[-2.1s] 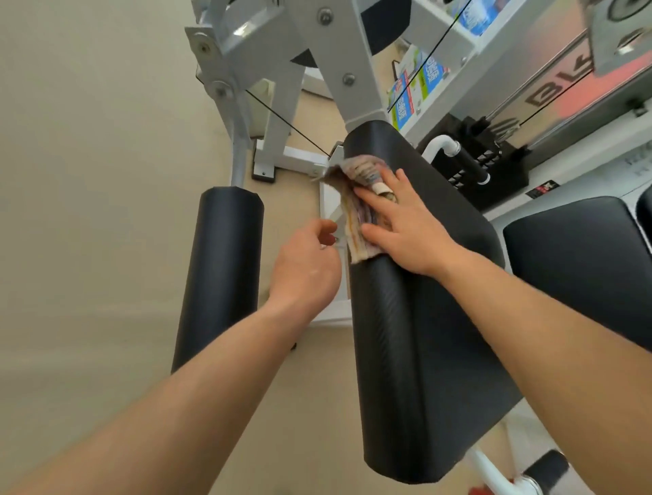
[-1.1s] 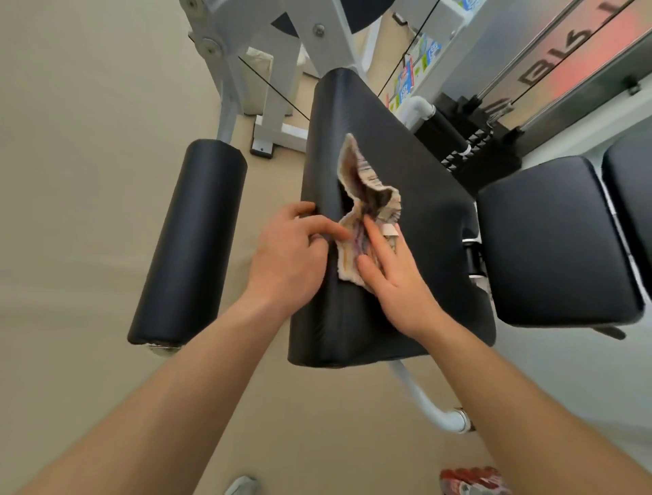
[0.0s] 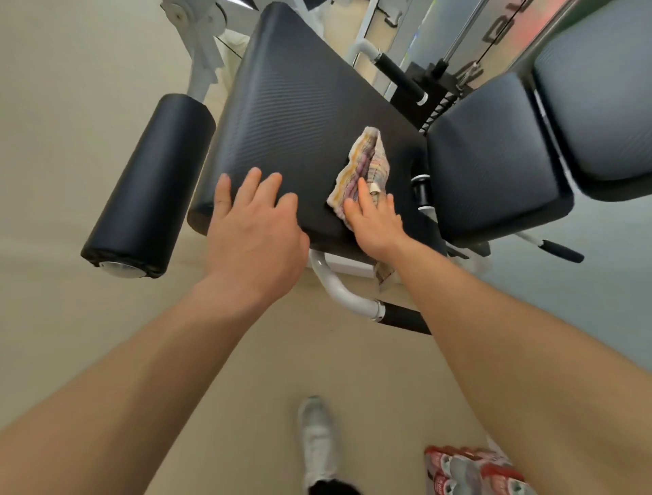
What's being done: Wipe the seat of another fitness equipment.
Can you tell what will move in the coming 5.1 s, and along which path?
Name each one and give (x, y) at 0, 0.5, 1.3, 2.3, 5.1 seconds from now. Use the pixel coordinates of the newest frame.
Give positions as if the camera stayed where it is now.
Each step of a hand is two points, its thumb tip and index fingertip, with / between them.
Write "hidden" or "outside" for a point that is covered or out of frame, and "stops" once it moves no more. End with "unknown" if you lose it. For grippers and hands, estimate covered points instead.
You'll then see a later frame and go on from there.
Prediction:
striped cloth rag: (362, 173) (394, 129) (384, 84) (311, 29) (401, 138)
left hand: (293, 224)/(285, 200) (369, 165)/(361, 147) (313, 77)/(314, 58) (277, 20)/(276, 14) (416, 126)/(415, 129)
right hand: (349, 200)/(363, 179) (380, 142)/(395, 132) (380, 95)/(389, 88) (303, 3)/(298, 14) (391, 142)/(403, 137)

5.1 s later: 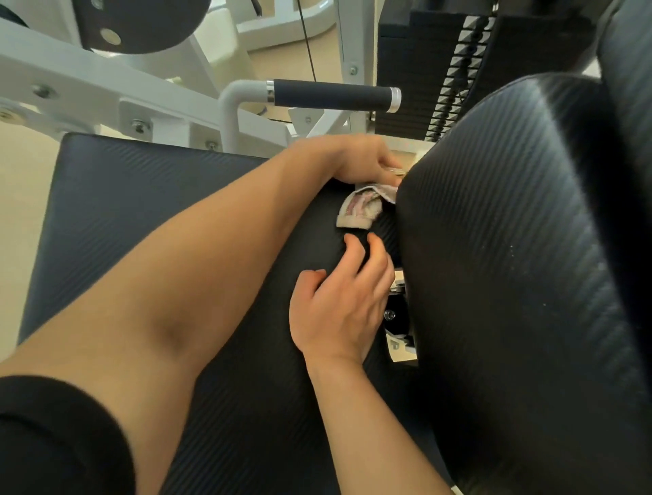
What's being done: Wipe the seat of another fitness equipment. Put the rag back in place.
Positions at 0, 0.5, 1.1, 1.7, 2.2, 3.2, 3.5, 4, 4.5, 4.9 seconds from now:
striped cloth rag: (367, 202) (360, 240) (253, 172) (117, 132) (151, 147) (281, 377) outside hidden hidden hidden
left hand: (382, 179)/(391, 170) (409, 233)/(416, 194) (238, 158)/(236, 163) (70, 125)/(81, 145) (122, 124)/(119, 139) (261, 377)/(279, 341) outside unknown
right hand: (321, 273)/(348, 240) (325, 284)/(352, 250) (316, 281)/(316, 238) (312, 281)/(316, 249) (310, 280)/(315, 250) (267, 426)/(295, 324) outside unknown

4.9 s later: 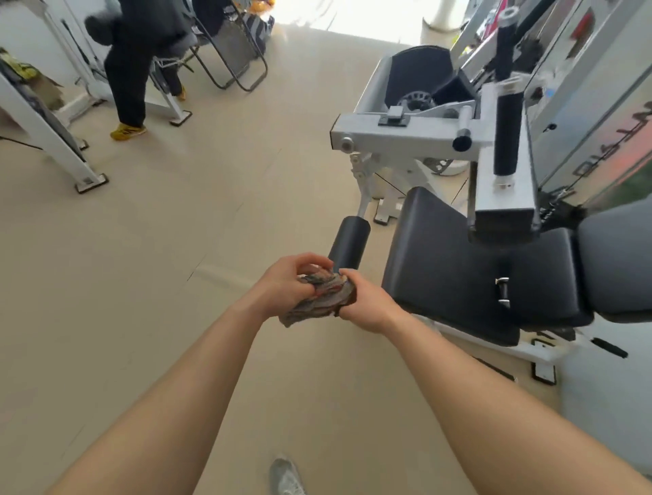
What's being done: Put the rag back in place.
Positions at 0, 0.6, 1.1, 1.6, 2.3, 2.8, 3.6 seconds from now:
striped cloth rag: (321, 297) (228, 212) (211, 102) (245, 51) (311, 8) outside (395, 58)
left hand: (310, 288)/(333, 268) (214, 178)/(238, 166) (196, 88)/(207, 83) (230, 50)/(224, 49) (318, 1)/(316, 12) outside (384, 55)/(387, 62)
right hand: (335, 308)/(339, 269) (239, 188)/(242, 194) (221, 94)/(224, 93) (268, 38)/(273, 41) (309, 10)/(308, 9) outside/(334, 3) (400, 56)/(394, 64)

